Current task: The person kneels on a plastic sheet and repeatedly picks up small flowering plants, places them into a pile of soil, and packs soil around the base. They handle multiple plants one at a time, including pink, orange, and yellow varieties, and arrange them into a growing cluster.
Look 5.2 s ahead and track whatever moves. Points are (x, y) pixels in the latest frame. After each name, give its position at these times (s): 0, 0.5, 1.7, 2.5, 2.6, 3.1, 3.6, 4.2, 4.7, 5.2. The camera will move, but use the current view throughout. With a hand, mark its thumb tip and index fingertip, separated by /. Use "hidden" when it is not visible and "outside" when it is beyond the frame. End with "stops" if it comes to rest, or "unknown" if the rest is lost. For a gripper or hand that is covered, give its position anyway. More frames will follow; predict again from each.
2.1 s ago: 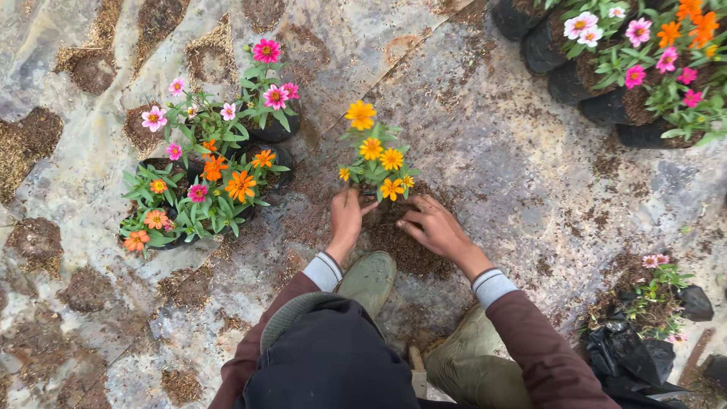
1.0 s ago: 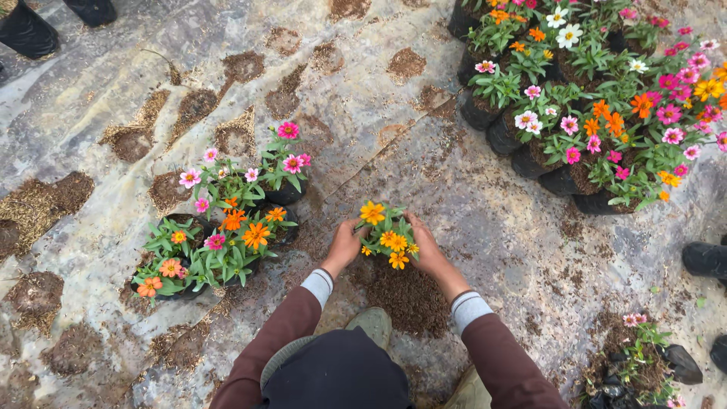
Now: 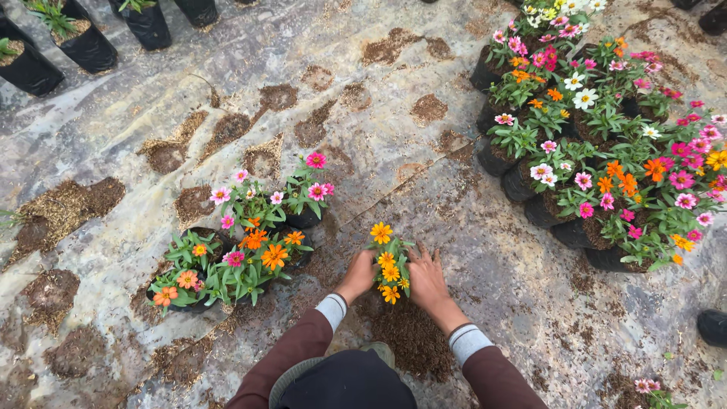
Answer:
yellow flower plant in black polybag: (390, 266) (388, 266) (404, 267) (402, 261) (400, 261) (393, 263) (393, 265) (399, 271) (416, 263) (422, 259)
left hand: (377, 265)/(383, 250) (379, 263)/(386, 252) (374, 279)/(375, 254) (417, 277)/(399, 253) (413, 276)/(398, 256) (403, 276)/(396, 264) (407, 278)/(397, 258) (409, 285)/(402, 257) (415, 280)/(407, 244) (419, 281)/(413, 239)
right hand: (415, 275)/(405, 263) (409, 279)/(402, 269) (445, 290)/(451, 268) (423, 347)/(423, 307) (430, 336)/(424, 308) (419, 298)/(422, 280) (418, 277)/(418, 266) (421, 279)/(419, 267) (412, 344)/(402, 315) (418, 347)/(400, 313)

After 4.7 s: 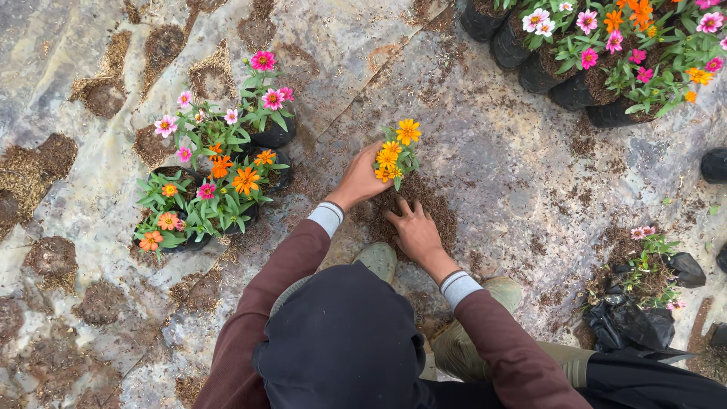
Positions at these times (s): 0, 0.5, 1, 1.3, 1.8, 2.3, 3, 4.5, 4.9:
yellow flower plant in black polybag: (394, 159) (400, 153) (378, 153) (371, 155) (385, 159) (378, 153) (369, 148) (373, 151) (380, 156)
left hand: (394, 176)/(381, 140) (398, 177)/(387, 133) (391, 170)/(376, 147) (392, 173)/(359, 143) (387, 183)/(370, 141) (369, 153)/(362, 135) (359, 193)/(358, 183) (355, 185)/(356, 181) (355, 190)/(359, 190)
right hand: (400, 239)/(386, 214) (406, 241)/(384, 212) (406, 228)/(395, 205) (415, 238)/(405, 201) (413, 235)/(408, 215) (376, 204)/(364, 188) (373, 183)/(361, 165) (372, 186)/(369, 175) (381, 187)/(374, 183)

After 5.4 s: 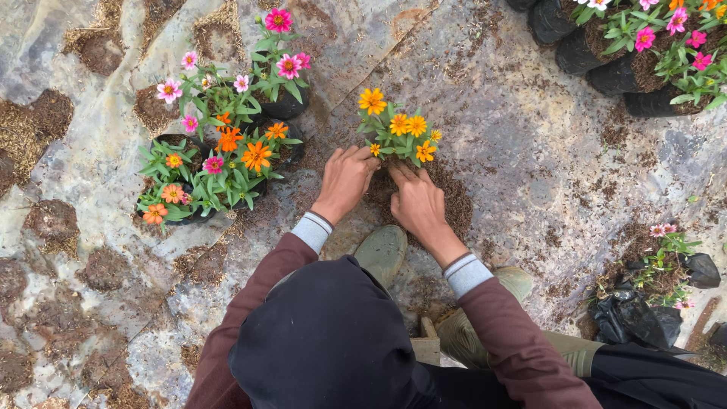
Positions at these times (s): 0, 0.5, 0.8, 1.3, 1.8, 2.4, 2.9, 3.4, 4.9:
yellow flower plant in black polybag: (394, 136) (394, 136) (390, 140) (389, 154) (378, 138) (384, 133) (379, 139) (379, 132) (371, 127)
left hand: (369, 169)/(375, 163) (370, 162)/(363, 154) (379, 166)/(371, 175) (362, 129)/(355, 123) (360, 126)/(362, 111) (390, 161)/(361, 112) (372, 169)/(367, 128) (392, 140)/(343, 120) (385, 135)/(365, 112)
right hand: (400, 194)/(392, 162) (423, 191)/(433, 164) (417, 225)/(410, 202) (422, 220)/(416, 196) (424, 221)/(423, 191) (423, 223)/(431, 188) (425, 223)/(433, 188) (421, 231)/(438, 191) (402, 135)/(387, 112)

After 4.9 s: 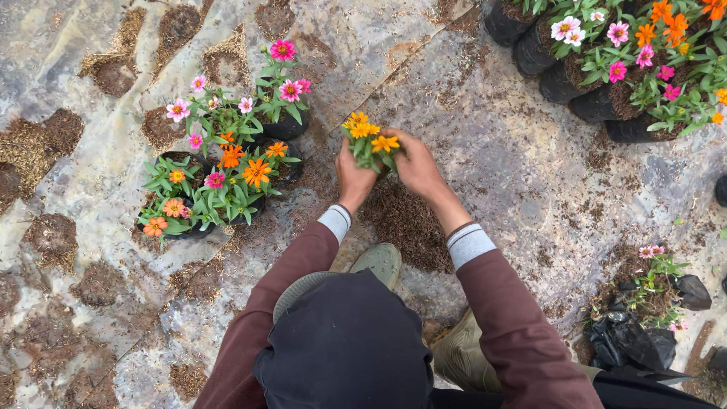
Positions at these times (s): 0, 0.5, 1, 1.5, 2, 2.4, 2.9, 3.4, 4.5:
yellow flower plant in black polybag: (370, 148) (366, 148) (366, 146) (363, 146) (365, 147) (371, 154) (369, 165) (375, 155) (382, 150)
left hand: (383, 154)/(364, 134) (377, 152)/(361, 138) (379, 153)/(363, 142) (377, 151)/(361, 142) (376, 158)/(362, 146) (380, 166)/(367, 152) (379, 176)/(363, 155) (377, 176)/(364, 150) (366, 160)/(364, 139)
right hand: (400, 155)/(385, 134) (412, 239)/(406, 205) (393, 177)/(397, 159) (398, 165)/(388, 145) (395, 166)/(386, 148) (399, 162)/(393, 148) (406, 160)/(390, 149) (405, 148)/(398, 126) (393, 169)/(404, 148)

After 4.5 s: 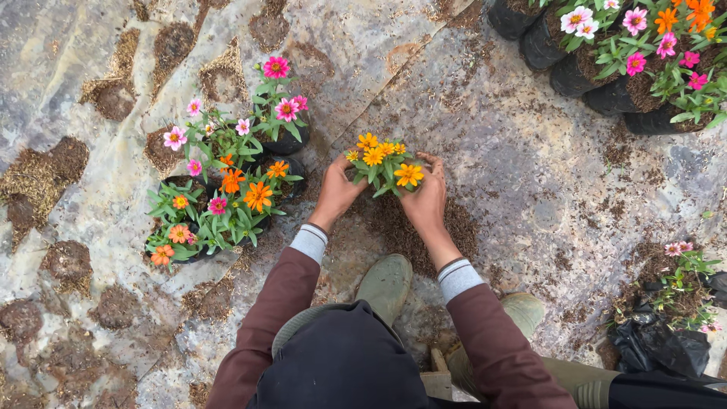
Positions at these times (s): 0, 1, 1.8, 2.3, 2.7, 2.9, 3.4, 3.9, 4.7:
yellow flower plant in black polybag: (384, 166) (384, 172) (388, 172) (385, 183) (379, 179) (378, 170) (368, 165) (387, 153) (381, 157)
left hand: (369, 177)/(366, 156) (372, 177)/(360, 154) (366, 183)/(364, 175) (365, 188)/(360, 174) (365, 197)/(364, 199) (369, 186)/(366, 176) (368, 193)/(346, 175) (372, 165)/(364, 155) (374, 168)/(373, 157)
right hand: (396, 185)/(407, 163) (397, 181)/(399, 163) (416, 180)/(421, 175) (416, 196)/(414, 182) (394, 234)/(396, 206) (411, 244)/(403, 225) (420, 243)/(417, 223) (415, 191)/(417, 171) (403, 173)/(405, 144)

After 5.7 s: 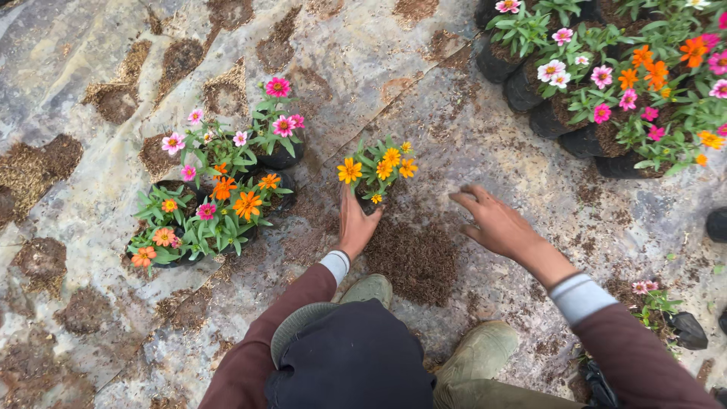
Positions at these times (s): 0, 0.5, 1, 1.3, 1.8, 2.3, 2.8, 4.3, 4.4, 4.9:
yellow flower plant in black polybag: (375, 176) (366, 136) outside (467, 3) (480, 8) stops
orange flower plant in black polybag: (245, 199) (245, 199) (245, 199) (245, 199) (245, 199) (245, 199) (245, 199) (367, 183) (375, 182) (350, 176)
left hand: (380, 209)/(354, 178) (393, 154)/(363, 140) (486, 12)/outside (472, 24)/outside (465, 97)/(472, 68) (251, 315)/(248, 308) (254, 242)/(260, 240) (341, 177)/(343, 173) (342, 181)/(339, 180) (334, 178)/(334, 174)
right hand: (463, 231)/(453, 196) (522, 302)/(505, 272) (528, 289)/(511, 266) (534, 308)/(514, 279) (536, 340)/(500, 317) (516, 377)/(481, 361) (496, 248)/(494, 224) (402, 267)/(407, 239) (407, 266)/(412, 239) (432, 266)/(426, 246)

